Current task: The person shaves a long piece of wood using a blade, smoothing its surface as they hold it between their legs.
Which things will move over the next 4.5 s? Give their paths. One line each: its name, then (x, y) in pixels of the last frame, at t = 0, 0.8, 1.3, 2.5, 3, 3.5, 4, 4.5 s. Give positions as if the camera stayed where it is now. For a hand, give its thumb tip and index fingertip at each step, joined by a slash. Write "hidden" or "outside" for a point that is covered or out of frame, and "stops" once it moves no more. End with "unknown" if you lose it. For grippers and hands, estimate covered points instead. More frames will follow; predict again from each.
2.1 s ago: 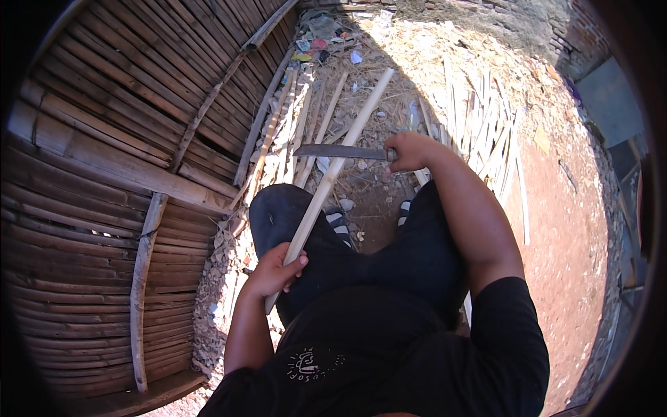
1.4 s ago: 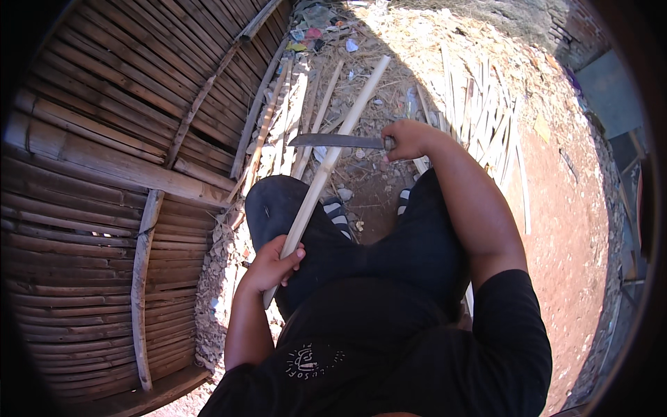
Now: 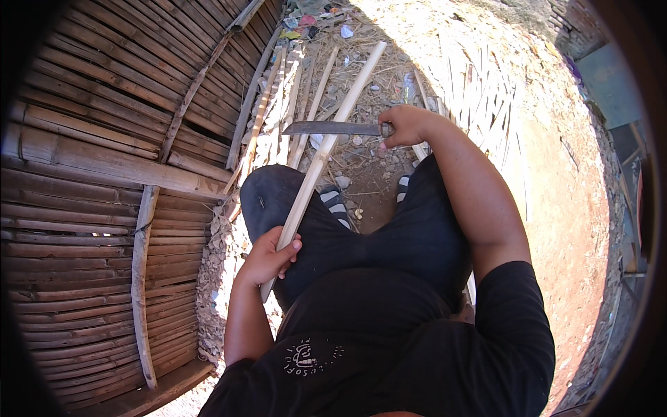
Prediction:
steel machete: (342, 128) (342, 128) (337, 130) (340, 112) (339, 121) (334, 137) (337, 133) (344, 122)
right hand: (385, 149)/(382, 126) (385, 149)/(382, 125) (386, 146)/(384, 125) (387, 136)/(387, 118) (386, 141)/(386, 122) (385, 150)/(382, 131) (387, 149)/(383, 127) (390, 143)/(388, 122)

